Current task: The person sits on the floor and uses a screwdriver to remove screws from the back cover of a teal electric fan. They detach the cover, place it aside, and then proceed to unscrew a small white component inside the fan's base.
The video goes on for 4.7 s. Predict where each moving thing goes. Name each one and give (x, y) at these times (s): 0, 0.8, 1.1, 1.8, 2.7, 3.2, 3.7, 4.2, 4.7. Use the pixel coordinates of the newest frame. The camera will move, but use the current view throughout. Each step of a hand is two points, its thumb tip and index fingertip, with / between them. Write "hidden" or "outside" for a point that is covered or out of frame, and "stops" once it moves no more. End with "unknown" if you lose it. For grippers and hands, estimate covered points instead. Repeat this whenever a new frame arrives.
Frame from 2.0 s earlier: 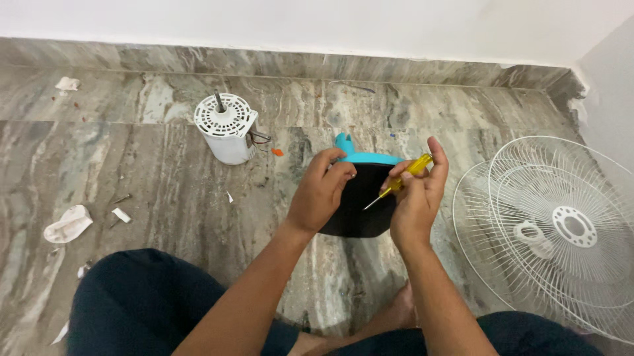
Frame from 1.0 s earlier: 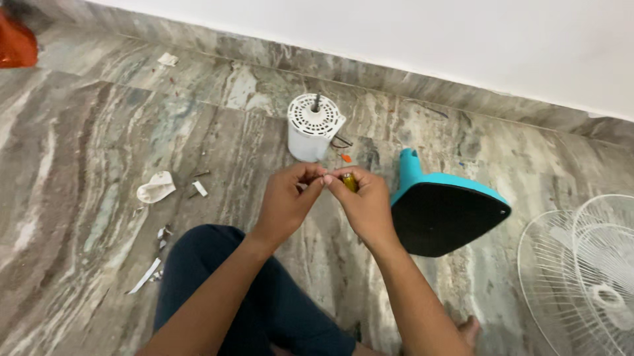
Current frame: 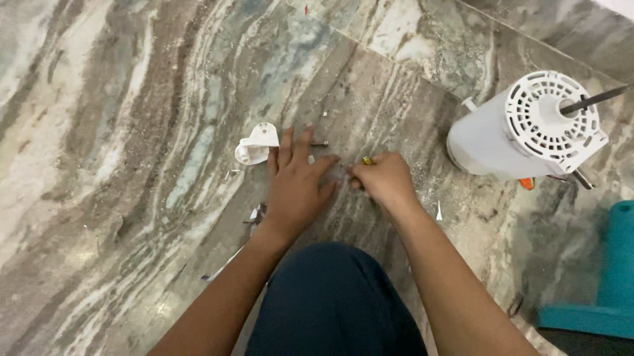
teal fan base with black cover: (600, 314) (600, 314) (600, 314) (611, 325) outside outside outside outside outside
yellow screwdriver: (368, 160) (510, 199) outside outside outside outside outside outside outside
left hand: (333, 187)/(334, 160) (428, 186)/(453, 144) outside outside outside outside outside outside outside
right hand: (351, 167)/(355, 178) (480, 193)/(469, 196) outside outside unknown

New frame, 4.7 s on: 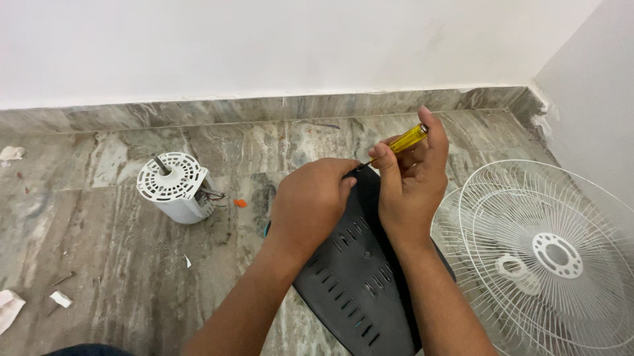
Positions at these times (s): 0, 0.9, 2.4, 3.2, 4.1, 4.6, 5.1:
right hand: (382, 146)/(424, 109) (385, 145)/(440, 103) (382, 148)/(429, 105) (380, 149)/(417, 107) (380, 149)/(420, 104) stops

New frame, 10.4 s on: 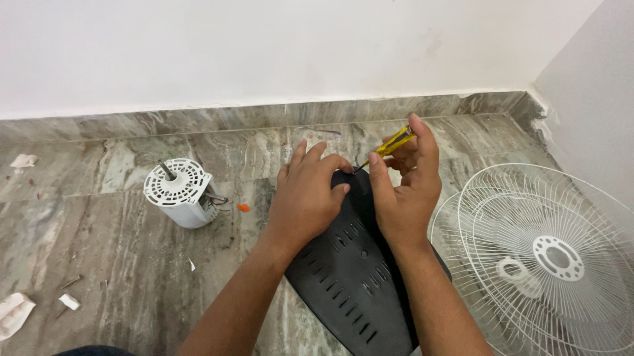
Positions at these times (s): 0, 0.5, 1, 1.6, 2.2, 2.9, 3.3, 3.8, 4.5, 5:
right hand: (376, 157)/(414, 117) (379, 157)/(412, 116) (375, 159)/(411, 117) (381, 159)/(421, 115) (378, 159)/(412, 116) (377, 156)/(418, 120) (378, 158)/(417, 121) (379, 156)/(414, 122) (389, 155)/(420, 123) (387, 153)/(423, 119)

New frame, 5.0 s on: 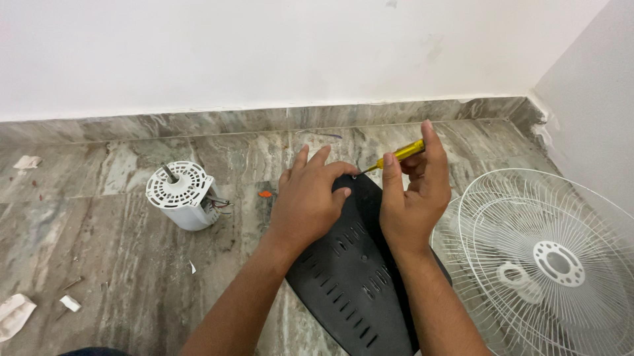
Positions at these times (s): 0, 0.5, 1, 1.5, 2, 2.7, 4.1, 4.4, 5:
yellow screwdriver: (396, 156) (399, 157) (398, 162) (386, 164) (387, 162) (387, 162) (382, 161) stops
right hand: (391, 158)/(427, 124) (391, 160)/(433, 126) (399, 161)/(419, 125) (387, 166)/(392, 133) (388, 167)/(393, 135) (387, 167)/(388, 136) (384, 168)/(380, 139) stops

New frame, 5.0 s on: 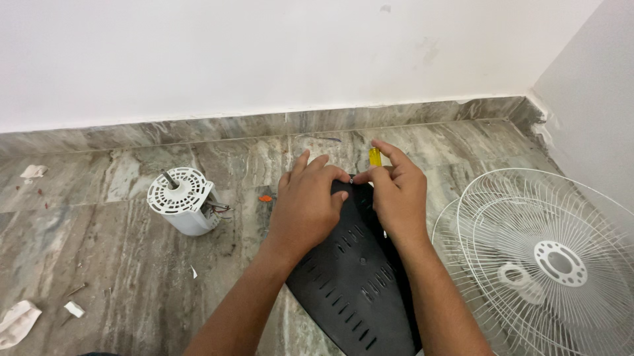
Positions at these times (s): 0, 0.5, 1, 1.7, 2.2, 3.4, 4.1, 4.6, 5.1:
teal fan base with black cover: (353, 268) (354, 267) (353, 268) (351, 267) (349, 267) (349, 268) (342, 269) (330, 241) (319, 246)
yellow screwdriver: (376, 163) (377, 164) (377, 162) (368, 168) (378, 162) (386, 176) (403, 174) (397, 166) (377, 169)
left hand: (344, 196)/(345, 180) (345, 197)/(345, 179) (343, 196)/(343, 181) (346, 191)/(338, 188) (348, 195)/(343, 183) (335, 187)/(332, 188) (316, 192)/(315, 190) (270, 205)/(270, 199) (260, 228)/(260, 222)
right hand: (375, 170)/(372, 142) (377, 169)/(376, 142) (375, 169)/(374, 142) (366, 175)/(361, 150) (380, 167)/(372, 140) (386, 163)/(381, 137) (407, 155)/(397, 126) (383, 169)/(383, 149) (368, 174)/(365, 158)

